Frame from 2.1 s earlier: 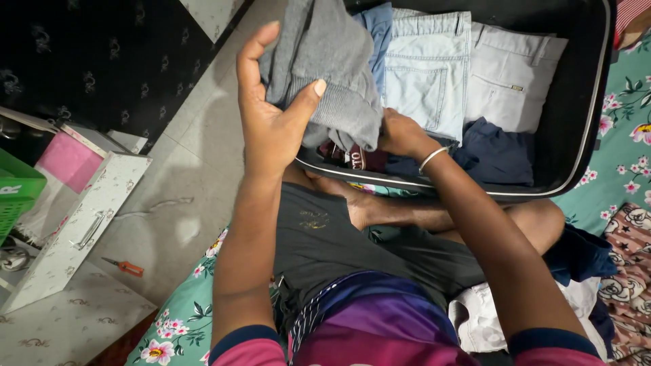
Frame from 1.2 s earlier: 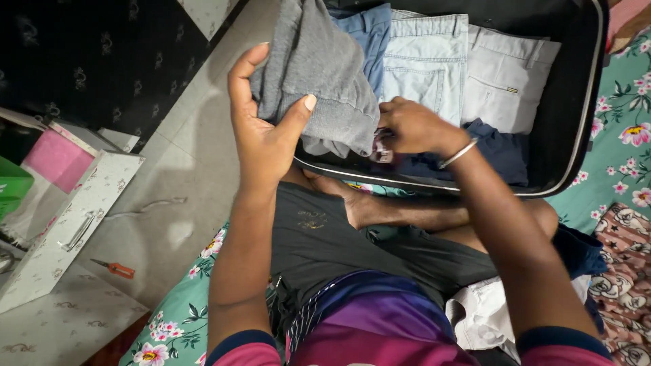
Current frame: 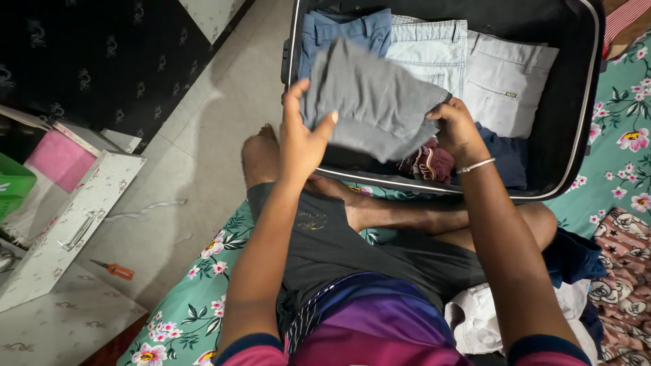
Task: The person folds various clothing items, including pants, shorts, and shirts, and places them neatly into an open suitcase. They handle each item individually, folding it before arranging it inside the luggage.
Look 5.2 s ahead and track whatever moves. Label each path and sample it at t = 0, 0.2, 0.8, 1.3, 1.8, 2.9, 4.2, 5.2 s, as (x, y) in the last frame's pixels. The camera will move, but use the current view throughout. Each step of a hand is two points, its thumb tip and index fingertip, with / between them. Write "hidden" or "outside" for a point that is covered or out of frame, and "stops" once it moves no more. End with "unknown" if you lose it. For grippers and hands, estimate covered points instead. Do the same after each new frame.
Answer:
gray folded garment: (371, 100) (371, 140) (350, 133) (352, 141) (359, 141) (367, 137) (359, 143) (358, 150)
left hand: (336, 115)/(308, 80) (336, 142)/(320, 111) (323, 147)/(319, 141) (333, 127)/(334, 99) (330, 118)/(329, 111) (339, 105)/(336, 90) (353, 159)/(353, 128) (352, 135)/(346, 113)
right hand: (430, 113)/(421, 99) (409, 121)/(405, 126) (392, 140)/(389, 133) (375, 146)/(389, 118) (393, 131)/(394, 121) (404, 132)/(403, 116) (372, 172)/(369, 149) (380, 140)/(381, 124)

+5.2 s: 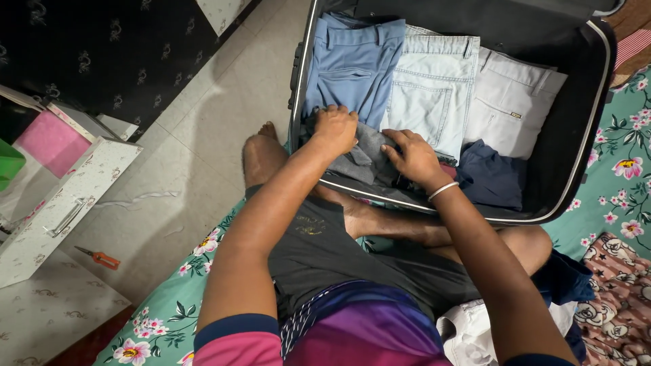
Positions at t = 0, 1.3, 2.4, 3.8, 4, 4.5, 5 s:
gray folded garment: (361, 158) (366, 155) (364, 156) (365, 159) (365, 159) (348, 156) (338, 149)
left hand: (355, 142)/(351, 119) (363, 135)/(357, 123) (362, 137)/(355, 126) (364, 141)/(361, 120) (370, 144)/(366, 121) (408, 145)/(402, 128) (398, 152)/(391, 141)
right hand: (384, 149)/(385, 133) (405, 136)/(413, 136) (406, 137)/(412, 136) (408, 143)/(411, 142) (409, 142)/(412, 143) (417, 139)/(420, 139) (445, 127)/(444, 129)

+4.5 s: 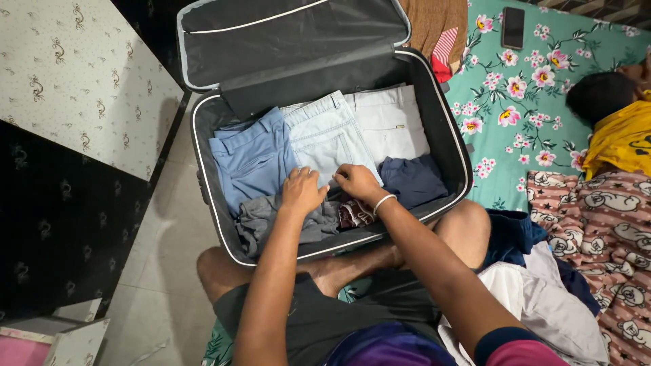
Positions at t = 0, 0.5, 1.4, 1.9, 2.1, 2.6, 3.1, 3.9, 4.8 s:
gray folded garment: (285, 221) (274, 219) (270, 220) (268, 221) stops
left hand: (327, 187)/(316, 176) (324, 196)/(314, 190) (310, 202)/(319, 187) (320, 198)/(314, 187) (320, 190)/(314, 181) (321, 191)/(314, 184) (322, 193)/(313, 186) (324, 195)/(315, 191) (326, 197)/(317, 190)
right hand: (334, 177)/(338, 175) (350, 157)/(352, 158) (336, 193)/(341, 191) (331, 180)/(335, 177) (331, 181)/(336, 178) (331, 181)/(336, 178) (331, 182)/(336, 178) (335, 178)/(339, 176) (337, 167)/(342, 167)

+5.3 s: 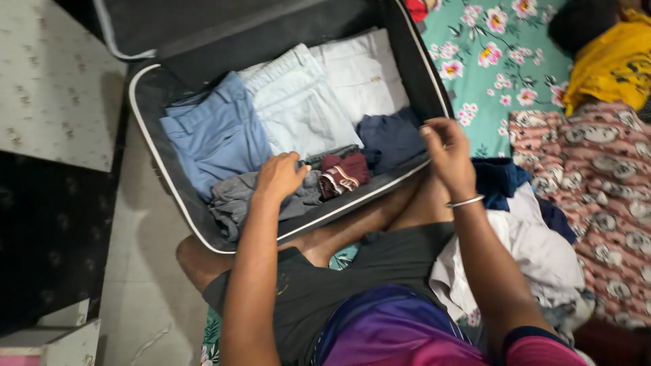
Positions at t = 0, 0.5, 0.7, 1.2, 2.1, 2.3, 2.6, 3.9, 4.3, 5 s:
dark blue shorts: (498, 179) (488, 184) (491, 186) (522, 163) (489, 179) (557, 168) outside (334, 177) (344, 175) (319, 171)
left hand: (308, 168)/(296, 161) (303, 168)/(294, 158) (304, 169)/(294, 159) (306, 168)/(296, 158) (304, 168)/(293, 156) (303, 168)/(293, 156) (301, 167)/(291, 155) (294, 163)/(294, 136) (271, 146)/(264, 137) (219, 147)/(218, 139)
right hand: (425, 132)/(428, 127) (483, 190)/(502, 186) (509, 186)/(527, 181) outside (540, 170)/(542, 161) (640, 159)/(649, 155) outside (320, 153)/(305, 145) (288, 193)/(289, 153) (349, 163)/(345, 148)

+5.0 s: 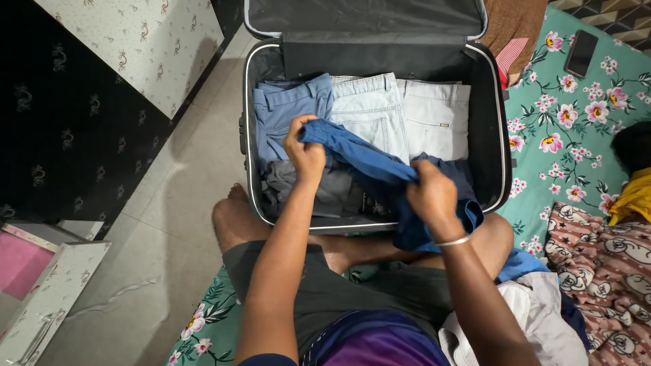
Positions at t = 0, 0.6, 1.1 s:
dark blue shorts: (392, 178) (428, 187) (419, 163)
left hand: (313, 126)/(315, 120) (316, 127)/(321, 122) (311, 110)/(314, 107)
right hand: (415, 182)/(416, 168) (541, 204)/(534, 201) (533, 134)/(538, 136)

